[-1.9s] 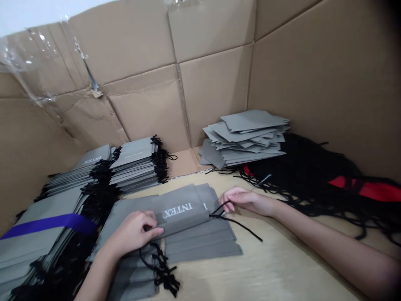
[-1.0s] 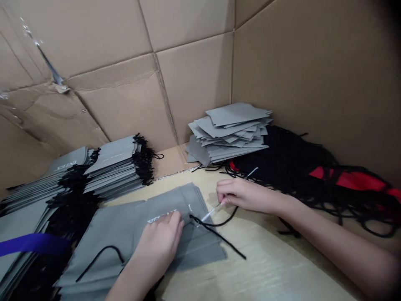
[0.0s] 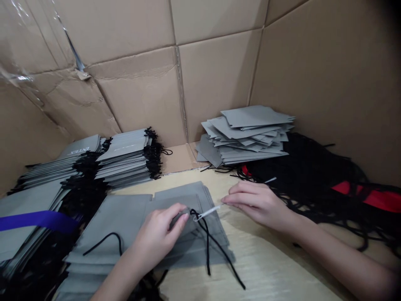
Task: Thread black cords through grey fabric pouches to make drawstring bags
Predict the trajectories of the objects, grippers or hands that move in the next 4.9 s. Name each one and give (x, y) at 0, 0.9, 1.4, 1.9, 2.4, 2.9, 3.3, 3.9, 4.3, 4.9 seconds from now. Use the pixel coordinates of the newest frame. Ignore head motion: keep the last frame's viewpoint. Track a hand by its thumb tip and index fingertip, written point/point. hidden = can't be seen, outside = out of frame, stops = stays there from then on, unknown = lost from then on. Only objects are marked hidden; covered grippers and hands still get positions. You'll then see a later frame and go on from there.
grey INTEX fabric pouch: (174, 201) (172, 203) (172, 203) (171, 203) (171, 205) (170, 209) stops
black drawstring cord: (206, 232) (195, 219) (194, 221) (193, 221) (192, 220) (199, 225) (199, 223) stops
white-tipped metal threading rod: (235, 199) (243, 200) (250, 201) (251, 202) (255, 205) (252, 214) (248, 214) (250, 207) (264, 205) (287, 247)
left hand: (186, 216)/(188, 216) (187, 218)/(179, 232) (187, 217)/(177, 232) (187, 217)/(178, 232) (186, 217)/(178, 232) (190, 220)/(188, 227) (193, 223)/(185, 217) (192, 220)/(181, 228) (193, 222)/(180, 233) (188, 216)/(180, 233)
right hand: (230, 202)/(223, 203) (232, 204)/(224, 204) (237, 207)/(226, 203) (237, 209)/(224, 204) (237, 212)/(225, 209) (220, 221)/(214, 222) (217, 219)/(210, 220) (221, 208)/(216, 210) (224, 202)/(219, 202) (221, 223)/(228, 226)

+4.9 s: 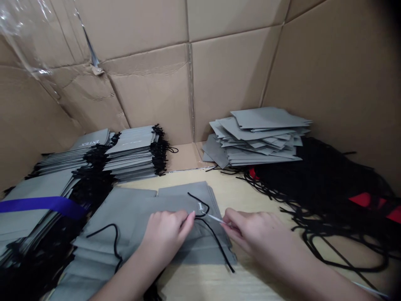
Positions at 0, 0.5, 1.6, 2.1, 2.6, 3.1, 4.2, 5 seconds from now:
grey INTEX fabric pouch: (172, 205) (166, 204) stops
black drawstring cord: (202, 220) (201, 229) (200, 232) (204, 235) (204, 237) stops
white-tipped metal threading rod: (294, 256) (281, 258) (261, 232) (266, 234) (265, 232) (264, 235) (264, 238) (265, 239)
right hand: (224, 224)/(232, 228) (219, 230)/(224, 236) (224, 231)/(225, 240) (225, 230)/(223, 239) (221, 231)/(239, 247) (219, 232)/(235, 247) (217, 235)/(229, 244) (217, 236)/(225, 245)

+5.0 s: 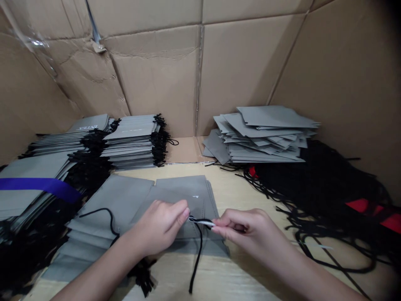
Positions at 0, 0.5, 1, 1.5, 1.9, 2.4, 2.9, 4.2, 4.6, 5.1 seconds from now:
grey INTEX fabric pouch: (164, 196) (165, 198) (182, 205) (167, 196) (167, 195) (169, 196) (156, 207) (160, 202) (168, 200) (171, 196)
black drawstring cord: (200, 232) (201, 232) (207, 229) (204, 226) (205, 227) (206, 229) (208, 238) (209, 234) (207, 233) (208, 210)
white-tipped metal threading rod: (262, 235) (268, 234) (259, 233) (256, 234) (255, 235) (254, 233) (259, 251) (258, 229) (269, 232) hidden
left hand: (188, 212)/(178, 223) (191, 215)/(185, 226) (189, 215)/(186, 207) (184, 215)/(180, 215) (187, 214)/(185, 217) (183, 217)/(186, 226) (183, 218)/(187, 223) (193, 219)/(189, 222) (191, 225)/(191, 231) (190, 215)/(184, 220)
right hand: (214, 229)/(220, 238) (216, 227)/(224, 240) (214, 219)/(213, 223) (212, 221)/(211, 224) (212, 221)/(211, 226) (211, 221)/(212, 229) (212, 229)/(212, 235) (210, 221)/(213, 227) (212, 225)/(219, 238) unknown

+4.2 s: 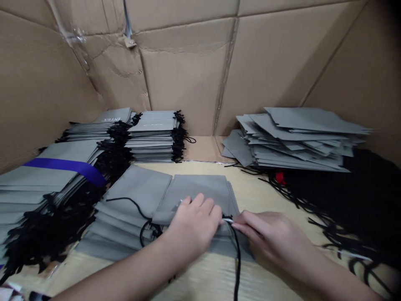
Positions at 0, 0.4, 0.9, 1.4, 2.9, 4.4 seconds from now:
grey INTEX fabric pouch: (182, 197) (190, 196) (192, 193) hidden (187, 196) (191, 197)
black drawstring cord: (236, 237) (233, 236) (231, 211) hidden (230, 231) (233, 238)
white-tipped metal threading rod: (298, 240) (310, 245) hidden hidden (273, 219) (270, 222)
left hand: (218, 219)/(212, 221) (215, 224)/(214, 230) (212, 214)/(205, 218) unknown
right hand: (238, 223)/(239, 230) (238, 228)/(245, 242) unknown

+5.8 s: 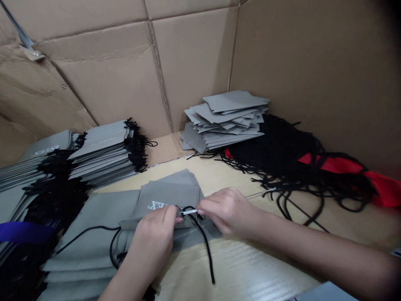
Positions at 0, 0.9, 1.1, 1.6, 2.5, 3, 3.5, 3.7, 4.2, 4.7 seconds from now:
black drawstring cord: (200, 227) (195, 230) (194, 231) (194, 233) (203, 230) (203, 235) (202, 234) (205, 237) (210, 248) (197, 237)
white-tipped metal threading rod: (230, 201) (233, 200) (233, 200) (236, 204) (230, 217) (248, 209) (240, 208) (239, 214) (243, 205) (231, 205)
left hand: (175, 215)/(175, 223) (174, 213)/(171, 228) (175, 212)/(169, 227) (176, 213)/(171, 229) (178, 217)/(178, 221) (180, 222)/(173, 229) (182, 221)/(179, 229) (181, 222)/(179, 231) (182, 223)/(178, 231) (174, 214)/(175, 214)
right hand: (204, 211)/(206, 216) (197, 211)/(206, 216) (197, 210)/(205, 215) (198, 213)/(207, 218) (197, 215)/(201, 228) (204, 221)/(193, 216) (198, 218)/(202, 227) (197, 219)/(200, 231) (194, 220)/(196, 222) (193, 210)/(191, 219)

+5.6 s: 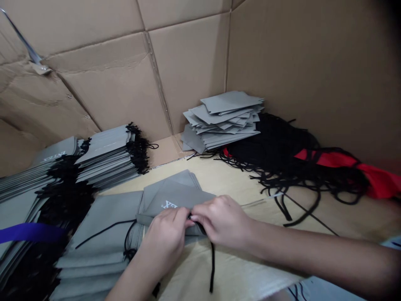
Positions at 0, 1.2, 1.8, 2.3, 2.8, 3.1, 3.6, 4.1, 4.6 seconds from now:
grey INTEX fabric pouch: (170, 201) (145, 203) (151, 214) (150, 205) (164, 200) (163, 199) (170, 204) (170, 199) (171, 202)
black drawstring cord: (212, 249) (180, 210) (192, 218) (189, 207) (194, 202) (195, 201) (199, 206) (201, 202) (206, 203)
white-tipped metal threading rod: (241, 206) (203, 185) (193, 204) (193, 192) (195, 184) (194, 184) (197, 190) (200, 181) (206, 178)
left hand: (186, 217)/(188, 225) (161, 202)/(163, 206) (178, 208)/(178, 214) (173, 203)/(174, 198) (147, 201)/(147, 199) (139, 196)/(140, 201) (145, 199)/(145, 207) (150, 203)/(151, 206) (147, 204)/(153, 202)
right hand: (196, 216)/(200, 222) (217, 176)/(209, 183) (206, 198)/(195, 202) (211, 189)/(197, 194) (212, 178)/(205, 185) (213, 179)/(205, 185) (211, 185)/(205, 192) (213, 176)/(207, 183) (222, 168)/(212, 177)

